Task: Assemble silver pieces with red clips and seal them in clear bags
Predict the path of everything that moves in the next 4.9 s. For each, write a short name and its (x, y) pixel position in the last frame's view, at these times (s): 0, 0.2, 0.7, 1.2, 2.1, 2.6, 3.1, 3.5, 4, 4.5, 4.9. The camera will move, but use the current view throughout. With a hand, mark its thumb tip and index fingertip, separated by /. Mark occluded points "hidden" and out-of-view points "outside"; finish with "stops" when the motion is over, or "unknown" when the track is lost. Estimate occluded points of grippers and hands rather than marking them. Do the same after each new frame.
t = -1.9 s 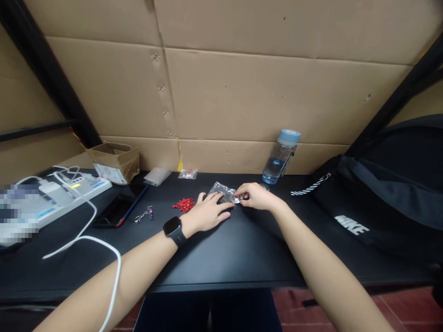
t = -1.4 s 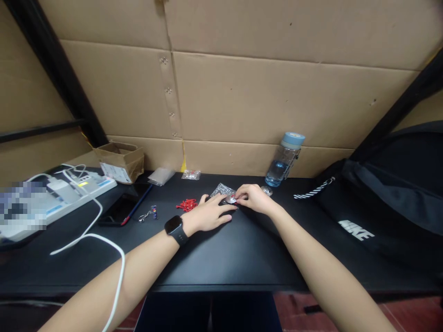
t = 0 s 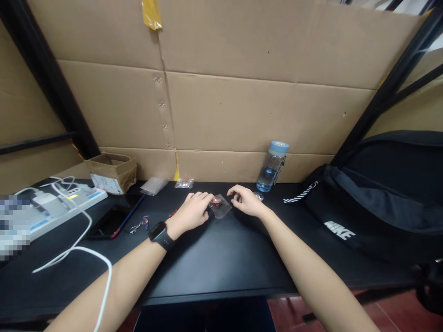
clear plastic bag: (219, 206) (220, 205) (217, 204) (220, 206) (218, 207) (219, 209) (215, 198) (205, 185) (201, 184) stops
silver disc set with red clips: (217, 201) (218, 201) (218, 204) (220, 206) (218, 207) (219, 209) (215, 198) (206, 185) (202, 184) stops
clear plastic bag: hidden hidden hidden hidden hidden hidden hidden hidden hidden (156, 180) (149, 165)
left hand: (206, 211)/(216, 204) (215, 210)/(215, 209) (209, 204)/(207, 210) (205, 210)/(217, 206) (212, 206)/(215, 195) (213, 210)/(212, 208) (210, 204)/(211, 201) (208, 203)/(210, 201) (188, 181)/(190, 181) (151, 180)/(154, 179) (140, 170)/(143, 164)
right hand: (232, 201)/(228, 198) (227, 208)/(226, 205) (225, 200)/(228, 207) (232, 209)/(219, 206) (223, 206)/(220, 197) (220, 213)/(217, 206) (217, 201)/(214, 195) (206, 186)/(201, 182) (205, 184)/(202, 181) (255, 189)/(253, 187) (261, 189)/(259, 185)

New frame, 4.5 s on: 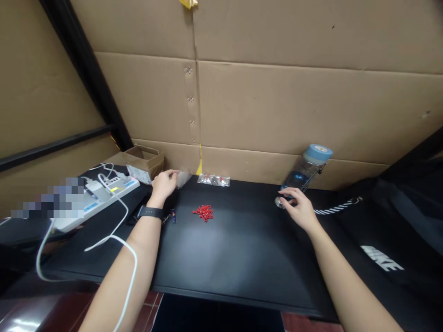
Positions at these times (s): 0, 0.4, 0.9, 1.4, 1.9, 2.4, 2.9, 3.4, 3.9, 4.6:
clear plastic bag: (182, 178) (176, 166) (238, 196) (242, 199) stops
round silver disc: hidden hidden hidden (280, 202) (281, 200) (274, 194) (251, 209) (249, 214) stops
small red clip: hidden hidden hidden hidden hidden (222, 204) (241, 210) (248, 214) stops
left hand: (176, 174)/(179, 172) (168, 166)/(171, 160) (232, 204)/(237, 196) (208, 200)/(211, 200) (207, 219)/(212, 214) (221, 204)/(221, 204) (244, 210)/(241, 210) (246, 212)/(245, 211) stops
right hand: (282, 196)/(279, 193) (288, 196)/(286, 191) (281, 206)/(278, 199) (283, 205)/(279, 199) (284, 203)/(281, 197) (274, 201)/(276, 190) (255, 217)/(254, 201) (253, 222)/(250, 205) stops

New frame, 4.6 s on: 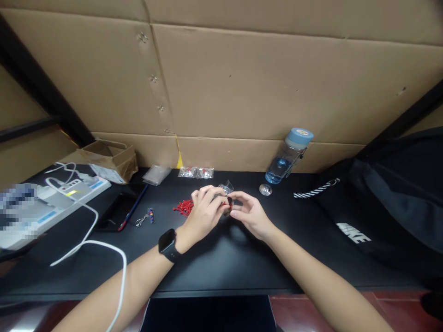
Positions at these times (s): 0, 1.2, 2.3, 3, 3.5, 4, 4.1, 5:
round silver disc: (228, 206) (244, 219) (252, 216) (241, 219) (233, 215) stops
small red clip: (230, 207) (245, 216) (253, 214) (241, 215) (240, 213) stops
left hand: (226, 204)/(227, 205) (217, 198)/(221, 197) (186, 183)/(190, 182) (233, 233)/(247, 223) (233, 237)/(242, 225) (181, 206)/(185, 203) (183, 208)/(185, 204) (187, 195)/(188, 197)
right hand: (231, 216)/(231, 197) (249, 219)/(250, 222) (254, 213)/(256, 216) (242, 213)/(245, 217) (241, 211)/(242, 213) (261, 196)/(260, 186) (262, 194)/(260, 186) (267, 193)/(265, 185)

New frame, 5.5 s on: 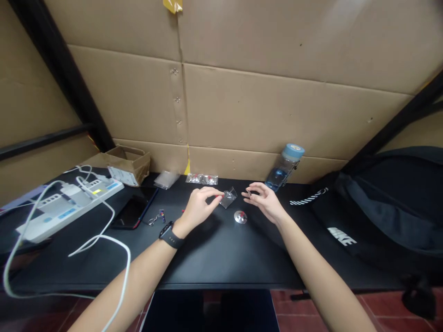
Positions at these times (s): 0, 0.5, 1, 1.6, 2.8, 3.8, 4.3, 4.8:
round silver disc: (246, 194) (236, 200) (233, 205) (232, 205) stops
small red clip: (223, 196) (222, 197) (230, 205) stops
left hand: (221, 197)/(225, 196) (225, 199)/(226, 198) (230, 205)/(229, 205) (229, 204)/(230, 206) (228, 204)/(228, 206) (227, 204)/(228, 204) (228, 205)/(228, 205) (232, 212)/(231, 201)
right hand: (251, 197)/(252, 187) (239, 206)/(240, 193) (236, 213)/(238, 199) (235, 213)/(237, 201) (233, 213)/(236, 202) (232, 213)/(235, 203) (234, 208)/(232, 209) (233, 210)/(232, 216)

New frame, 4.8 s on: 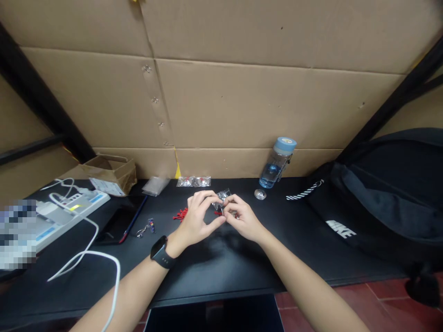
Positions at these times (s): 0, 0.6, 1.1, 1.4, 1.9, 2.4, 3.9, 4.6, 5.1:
round silver disc: hidden hidden (234, 217) (234, 218) (232, 216) (229, 205) (223, 208) stops
round silver disc: (219, 209) (219, 219) (219, 229) (218, 227) (217, 225) (219, 206) (221, 208) stops
small red clip: (221, 211) (224, 218) (221, 225) (219, 224) (217, 222) (216, 204) hidden hidden hidden
left hand: (223, 216)/(222, 204) (225, 222)/(225, 219) (222, 223)/(220, 224) (219, 224)/(218, 225) (217, 221)/(217, 222) (213, 204)/(215, 204) (217, 207)/(218, 207) (218, 208)/(220, 208) (220, 210)/(220, 209)
right hand: (224, 213)/(224, 219) (226, 216)/(227, 222) (237, 219)/(233, 215) (237, 216)/(236, 217) (236, 213)/(236, 217) (233, 204)/(232, 206) (224, 215)/(223, 199) (227, 210)/(224, 200) (225, 215)/(223, 200)

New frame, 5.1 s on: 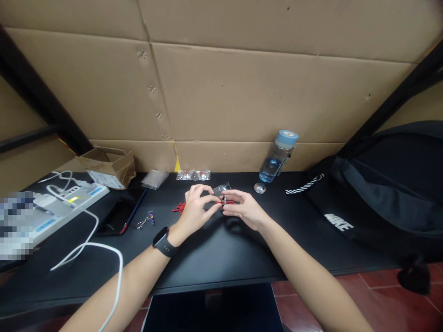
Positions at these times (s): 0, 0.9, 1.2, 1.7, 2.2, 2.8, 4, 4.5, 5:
clear plastic bag: (221, 190) (223, 195) (223, 195) (222, 196) (221, 195) (221, 194) (222, 198) (226, 200) (226, 201)
round silver disc: (224, 200) (245, 189) (240, 201) (237, 202) (231, 202) (227, 200) (223, 194) stops
round silver disc: (223, 200) (244, 189) (240, 201) (237, 202) (231, 202) (226, 200) (223, 194) stops
left hand: (220, 203)/(220, 202) (225, 218)/(231, 207) (227, 220)/(232, 208) (227, 221)/(233, 209) (227, 221)/(232, 209) (226, 221)/(232, 209) (225, 224)/(233, 214) (220, 218)/(225, 220) (219, 204)/(220, 203)
right hand: (225, 208)/(223, 193) (242, 196)/(240, 186) (241, 207)/(237, 202) (236, 208)/(235, 202) (237, 208)/(232, 207) (228, 205)/(230, 203) (227, 199)/(228, 193) (239, 197)/(233, 196) (232, 202)/(232, 202)

